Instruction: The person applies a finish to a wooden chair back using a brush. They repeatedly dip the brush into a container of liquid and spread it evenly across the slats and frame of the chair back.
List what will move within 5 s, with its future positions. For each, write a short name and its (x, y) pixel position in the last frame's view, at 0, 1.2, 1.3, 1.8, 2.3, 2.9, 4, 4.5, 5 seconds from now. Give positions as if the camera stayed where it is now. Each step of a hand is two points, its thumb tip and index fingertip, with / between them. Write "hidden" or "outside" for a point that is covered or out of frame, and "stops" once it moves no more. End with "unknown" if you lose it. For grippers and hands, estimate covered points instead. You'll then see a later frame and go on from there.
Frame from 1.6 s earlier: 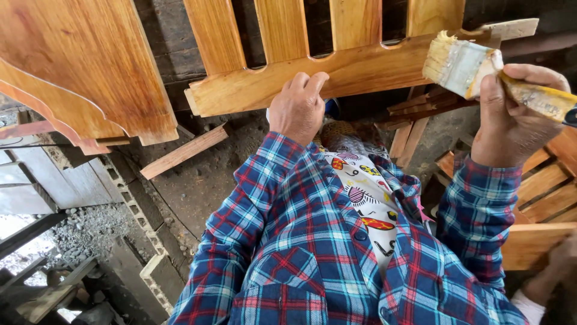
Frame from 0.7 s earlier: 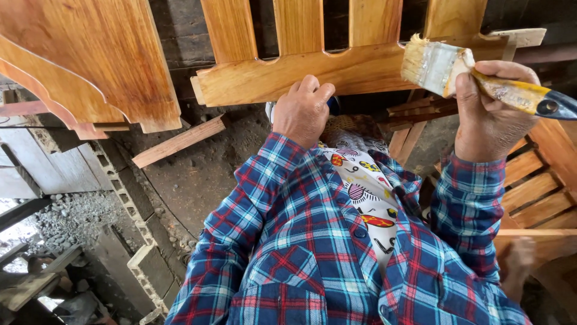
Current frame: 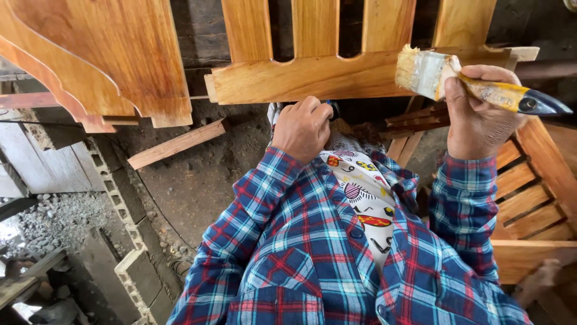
paintbrush with yellow and dark blue handle: (467, 83) (383, 91) (404, 93) (483, 96) (362, 113) (352, 114) (286, 85) outside outside
left hand: (326, 119)/(325, 117) (287, 126)/(288, 124) (290, 126)/(293, 123) (339, 134)/(345, 101) (358, 132)/(362, 96) (348, 119)/(347, 104) (293, 85)/(293, 72) outside outside
right hand: (452, 74)/(470, 75) (370, 87)/(381, 83) (398, 86)/(410, 83) (468, 90)/(480, 89) (354, 119)/(358, 103) (352, 120)/(346, 101) outside outside outside

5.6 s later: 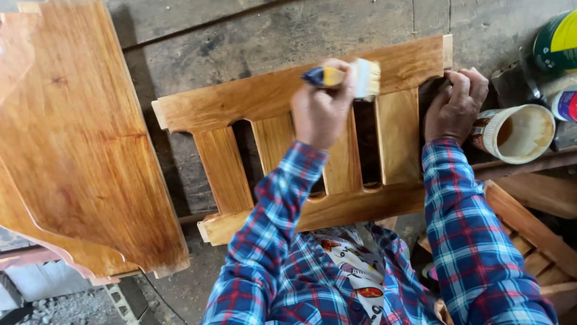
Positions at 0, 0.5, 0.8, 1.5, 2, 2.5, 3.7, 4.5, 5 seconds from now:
paintbrush with yellow and dark blue handle: (343, 78) (209, 118) (265, 110) (241, 111) (179, 113) (397, 63) (295, 90) (308, 99) (124, 112)
left hand: (352, 72)/(350, 76) (215, 111)/(218, 111) (265, 105)/(267, 105) (240, 105)/(241, 106) (185, 106)/(185, 104) (405, 58)/(399, 61) (299, 83)/(296, 84) (311, 96)/(304, 92) (123, 99)/(130, 110)

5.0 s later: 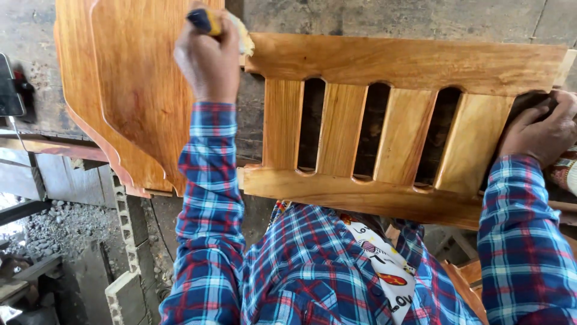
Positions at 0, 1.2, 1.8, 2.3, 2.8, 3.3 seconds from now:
paintbrush with yellow and dark blue handle: (221, 29) (354, 47) (507, 43) (222, 60) (213, 161) (321, 207)
left hand: (226, 15)/(226, 29) (366, 42)/(370, 43) (527, 42)/(515, 45) (220, 52)/(224, 57) (194, 160)/(199, 165) (321, 204)/(321, 202)

